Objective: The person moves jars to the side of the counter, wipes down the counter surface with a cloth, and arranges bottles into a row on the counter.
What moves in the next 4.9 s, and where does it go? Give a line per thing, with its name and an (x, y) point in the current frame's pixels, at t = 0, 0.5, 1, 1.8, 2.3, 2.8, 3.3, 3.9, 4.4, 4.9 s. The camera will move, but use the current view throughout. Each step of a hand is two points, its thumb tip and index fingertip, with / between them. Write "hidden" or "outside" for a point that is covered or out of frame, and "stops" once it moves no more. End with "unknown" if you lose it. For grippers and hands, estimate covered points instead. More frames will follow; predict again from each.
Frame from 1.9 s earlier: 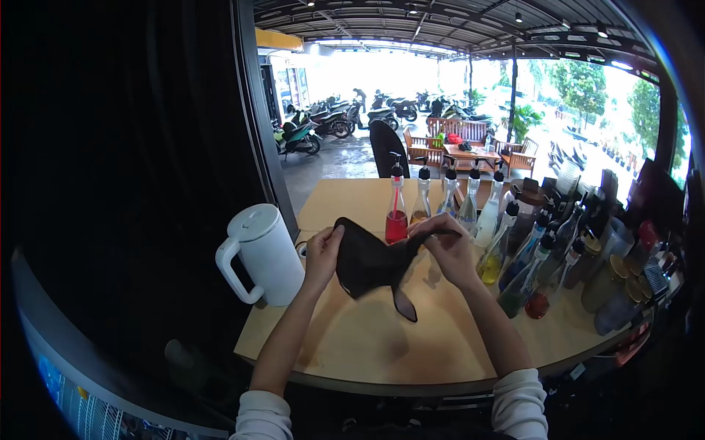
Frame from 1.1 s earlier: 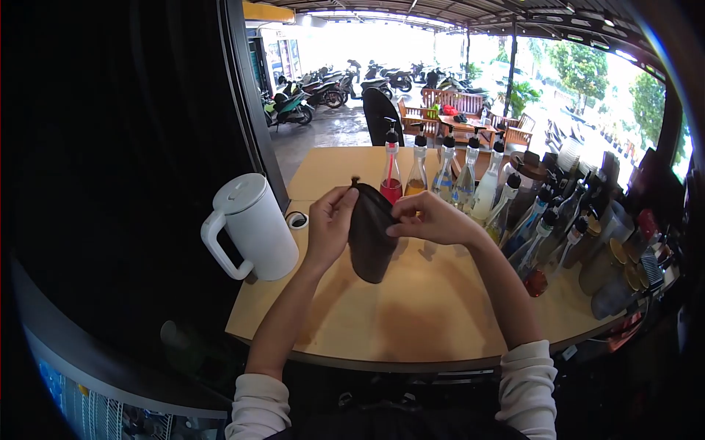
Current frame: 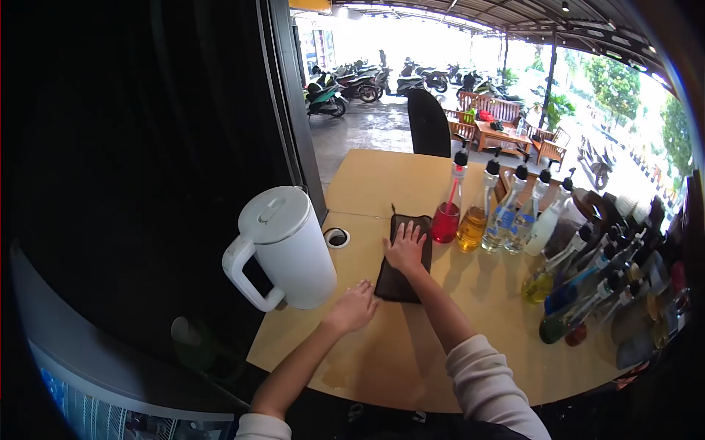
dark brown cloth: (403, 260) (372, 233) (395, 266) (466, 297) (468, 307) (382, 304) (346, 280) (382, 283) (364, 244) (384, 284)
white electric kettle: (286, 249) (286, 249) (286, 249) (286, 249) (286, 249) (284, 254) (267, 270) (270, 267) (285, 245) (287, 244)
right hand: (385, 238)/(404, 223) (346, 215)/(343, 211) (377, 257)/(376, 241) (453, 282)/(465, 264) (452, 291)/(464, 272) (353, 304)/(345, 282) (315, 268)/(314, 254) (364, 282)/(354, 264) (349, 230)/(347, 218) (370, 280)/(370, 257)

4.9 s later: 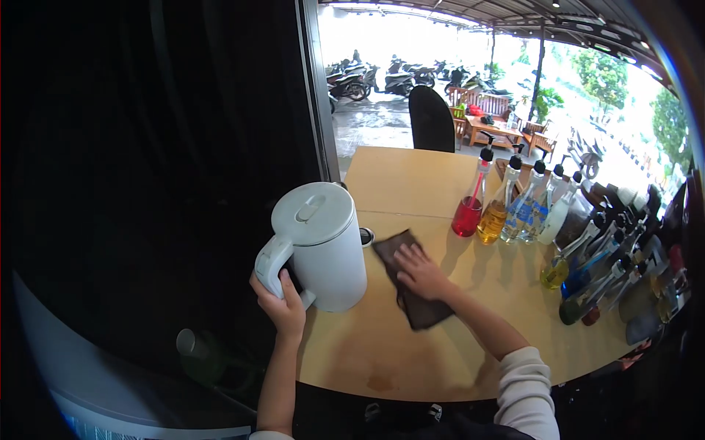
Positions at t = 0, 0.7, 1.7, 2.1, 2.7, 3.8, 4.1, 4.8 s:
dark brown cloth: (414, 280) (510, 299) (488, 343) (378, 366) (493, 347) (413, 339) (508, 290) (585, 365)
left hand: (283, 273)/(265, 260) (318, 315)/(268, 303) (319, 397)/(283, 382) (264, 409)/(236, 392) (241, 391)/(223, 376) (394, 369)/(384, 344) (398, 373)/(389, 350) (436, 369)/(430, 345)
right hand: (400, 277)/(398, 255) (502, 287)/(511, 268) (469, 344)/(465, 320) (347, 366)/(342, 340) (478, 334)/(491, 315) (386, 342)/(384, 318) (501, 271)/(516, 260) (574, 366)/(585, 352)

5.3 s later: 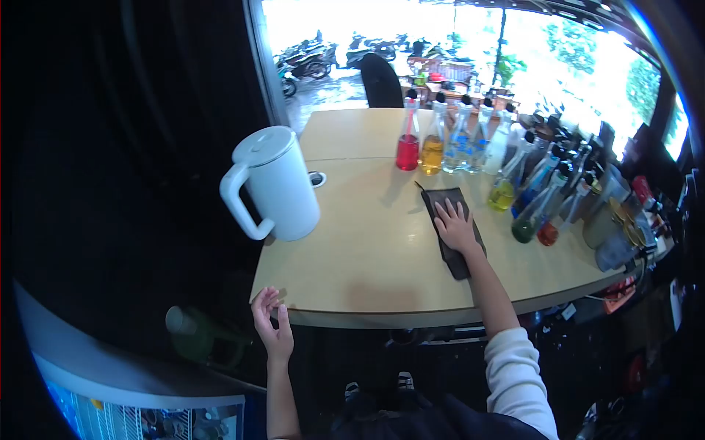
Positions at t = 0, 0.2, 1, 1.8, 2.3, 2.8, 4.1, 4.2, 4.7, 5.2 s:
dark brown cloth: (454, 232) (369, 258) (349, 296) (360, 256) (408, 291) (562, 271) (618, 262) (625, 248) (575, 264) (571, 264)
left hand: (282, 306)/(266, 288) (265, 319)/(248, 303) (292, 298)/(285, 284) (264, 309)/(257, 299) (364, 285)/(360, 272) (536, 280)/(537, 270) (636, 230)/(637, 225) (635, 229)/(639, 224) (586, 246)/(583, 233) (572, 258)/(570, 247)
right hand: (436, 221)/(438, 203) (346, 261)/(336, 242) (342, 319)/(329, 297) (336, 259)/(325, 242) (388, 315)/(385, 284) (567, 288)/(567, 272) (640, 247)/(642, 240) (644, 245)/(647, 237) (593, 255)/(600, 244) (573, 263)/(577, 258)

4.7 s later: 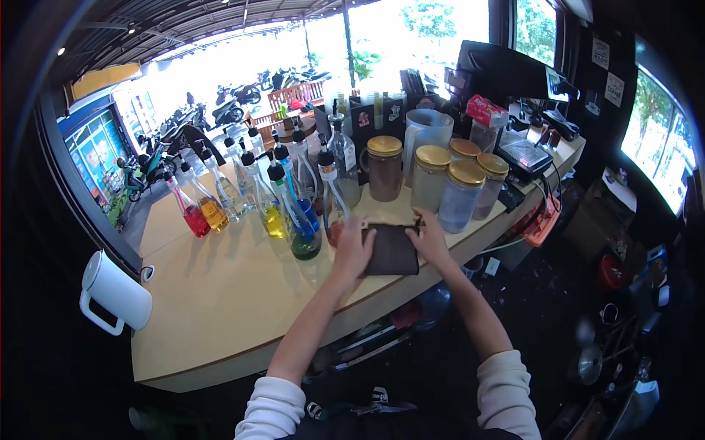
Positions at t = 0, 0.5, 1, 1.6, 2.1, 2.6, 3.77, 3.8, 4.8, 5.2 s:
pump bottle of yellow syrup: (270, 212) (270, 212) (270, 212) (270, 212) (270, 212) (268, 206) (174, 238) (174, 237) (178, 223) (172, 222)
pump bottle of orange-red syrup: (336, 217) (336, 217) (336, 217) (333, 220) (321, 223) (323, 222) (320, 228) stops
pump bottle of green syrup: (300, 229) (300, 229) (297, 226) (269, 238) stops
left hand: (374, 230)/(365, 216) (346, 256)/(341, 245) (314, 232)/(287, 212) (280, 241)/(260, 226) (282, 243)/(261, 219) (272, 228)/(261, 204) (185, 251)/(173, 237) (184, 250)/(172, 236) (188, 236)/(175, 222) (205, 224)/(200, 212)
right hand: (409, 229)/(414, 210) (372, 255)/(377, 246) (325, 230)/(341, 195) (321, 232)/(333, 206) (304, 239)/(324, 213) (303, 242)/(327, 216) (210, 269)/(209, 253) (208, 268)/(207, 253) (203, 266)/(205, 251) (203, 257)/(204, 253)

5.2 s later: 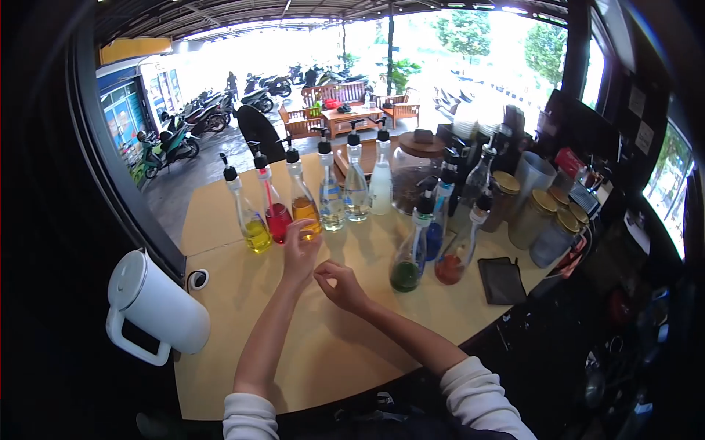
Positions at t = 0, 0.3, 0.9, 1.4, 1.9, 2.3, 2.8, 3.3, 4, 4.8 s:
pump bottle of blue syrup: (434, 231) (434, 231) (406, 225) (320, 242) (261, 272) (235, 266) (222, 238) (227, 233) stops
left hand: (321, 236)/(311, 219) (414, 215)/(411, 197) (414, 213)/(414, 197) (323, 227)/(322, 214) (263, 276)/(254, 250) (258, 286)/(231, 264) (236, 246)/(214, 231) (240, 241)/(220, 227) (275, 253)/(251, 237) (403, 281)/(393, 255)
right hand: (317, 279)/(316, 273) (399, 280)/(399, 278) (413, 292)/(414, 290) (342, 283)/(349, 258) (259, 305)/(266, 268) (241, 299)/(243, 261) (267, 293)/(267, 272) (266, 292)/(267, 273) (278, 285)/(278, 280) (440, 264)/(464, 241)

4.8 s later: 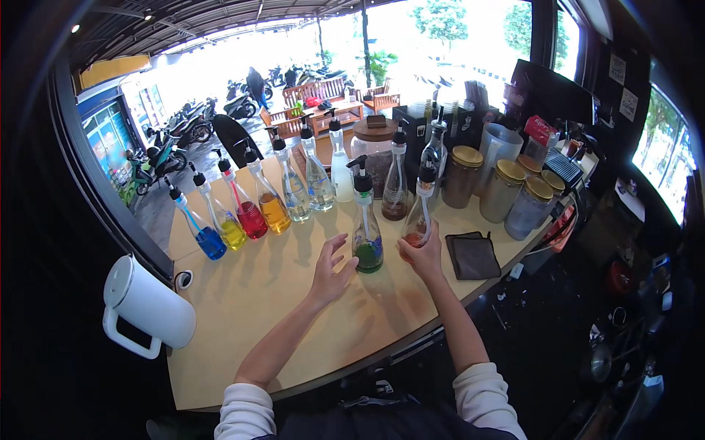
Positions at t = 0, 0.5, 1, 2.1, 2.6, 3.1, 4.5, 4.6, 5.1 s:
pump bottle of orange-red syrup: (416, 229) (398, 250) (262, 274) (187, 247) (188, 246) (179, 247) stops
pump bottle of green syrup: (367, 240) (367, 240) (367, 240) (367, 240) (367, 240) (367, 240) (219, 269) (211, 272) (155, 250)
left hand: (356, 260)/(346, 236) (371, 283)/(361, 249) (261, 263)/(251, 250) (178, 223)/(166, 217) (180, 224)/(170, 218) (203, 237)/(188, 226) (239, 286)/(198, 269) (228, 294)/(190, 276) (232, 326)/(219, 313)
right hand: (399, 243)/(423, 218) (378, 277)/(399, 245) (256, 302)/(260, 263) (239, 298)/(242, 274) (239, 298)/(241, 274) (243, 287)/(245, 281) (190, 256)/(201, 244) (184, 253)/(193, 243) (134, 235)/(142, 225)

